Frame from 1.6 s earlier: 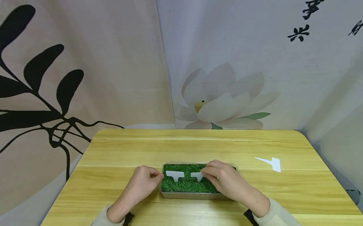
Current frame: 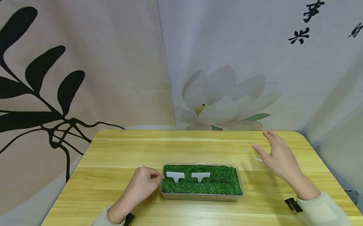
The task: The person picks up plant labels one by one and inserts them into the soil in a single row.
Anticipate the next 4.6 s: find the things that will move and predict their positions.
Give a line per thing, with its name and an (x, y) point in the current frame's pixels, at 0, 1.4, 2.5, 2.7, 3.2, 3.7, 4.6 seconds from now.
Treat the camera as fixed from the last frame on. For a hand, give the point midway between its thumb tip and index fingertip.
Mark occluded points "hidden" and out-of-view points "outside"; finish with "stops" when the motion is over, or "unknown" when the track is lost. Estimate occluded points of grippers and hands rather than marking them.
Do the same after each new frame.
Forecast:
white T-shaped plant label: (273, 164) (272, 164) (271, 162) (271, 160) (272, 151) (274, 142) (270, 140)
right hand: (257, 139) (268, 164) (273, 162) (274, 158) (275, 150) (278, 143) (276, 142)

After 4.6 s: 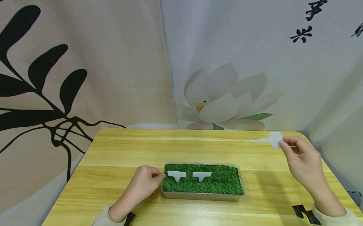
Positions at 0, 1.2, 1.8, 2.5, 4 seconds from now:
white T-shaped plant label: (272, 140) (240, 161) (231, 170) (229, 174) (224, 176)
right hand: (278, 142) (245, 161) (234, 168) (230, 172) (222, 171)

